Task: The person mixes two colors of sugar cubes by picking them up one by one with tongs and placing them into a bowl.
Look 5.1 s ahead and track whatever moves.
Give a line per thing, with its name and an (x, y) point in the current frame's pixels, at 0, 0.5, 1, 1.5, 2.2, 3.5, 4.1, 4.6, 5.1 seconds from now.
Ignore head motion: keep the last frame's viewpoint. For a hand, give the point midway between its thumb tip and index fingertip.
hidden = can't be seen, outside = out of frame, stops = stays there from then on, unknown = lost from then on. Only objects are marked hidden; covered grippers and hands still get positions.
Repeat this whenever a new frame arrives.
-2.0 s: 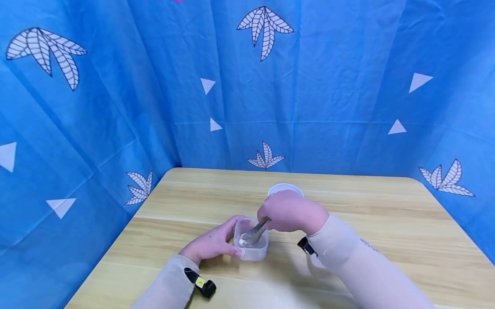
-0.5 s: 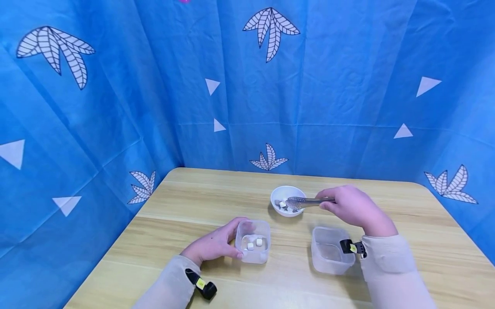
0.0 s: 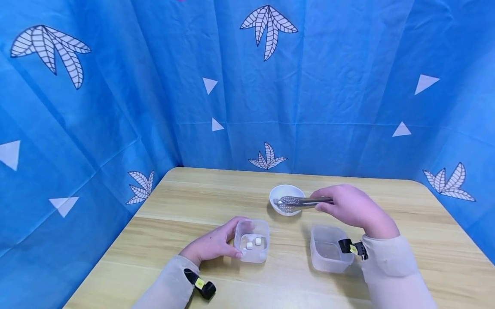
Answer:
metal tongs: (301, 202) (280, 215) (264, 229) (258, 236) (264, 224) (313, 194) (308, 199) (285, 209) (266, 229)
right hand: (311, 205) (289, 215) (273, 232) (268, 237) (275, 225) (324, 196) (319, 200) (295, 210) (277, 228)

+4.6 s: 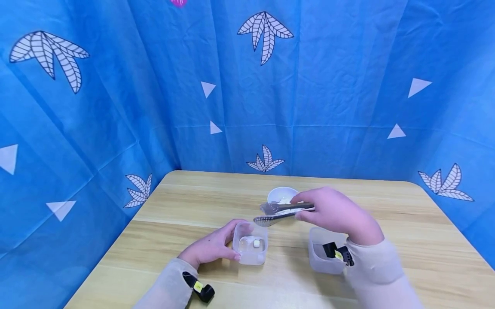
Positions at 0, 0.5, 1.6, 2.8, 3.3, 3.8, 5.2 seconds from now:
metal tongs: (282, 211) (264, 231) (258, 238) (281, 197) (293, 189) (294, 189) (257, 233)
pale purple sugar cube: hidden hidden hidden (267, 197) (280, 188) hidden hidden
right hand: (291, 212) (274, 229) (264, 241) (289, 201) (302, 195) (303, 194) (266, 231)

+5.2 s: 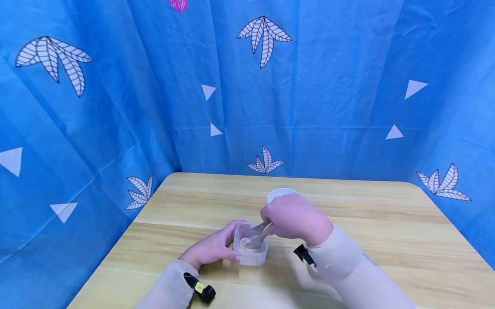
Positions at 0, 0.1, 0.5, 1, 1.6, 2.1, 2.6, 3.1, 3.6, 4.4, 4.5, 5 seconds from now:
metal tongs: (258, 234) (258, 236) (261, 224) (278, 198) (287, 195) (279, 197) (265, 222) (261, 236) (258, 225) (286, 189) (287, 189) (293, 188)
pale purple sugar cube: (262, 258) (262, 258) (262, 258) (262, 258) (262, 258) (262, 258) (262, 258) (259, 247) (253, 237) (275, 193) (277, 193) hidden
right hand: (268, 232) (267, 233) (270, 224) (287, 201) (294, 200) (289, 198) (274, 216) (268, 225) (266, 215) (294, 190) (295, 191) (301, 190)

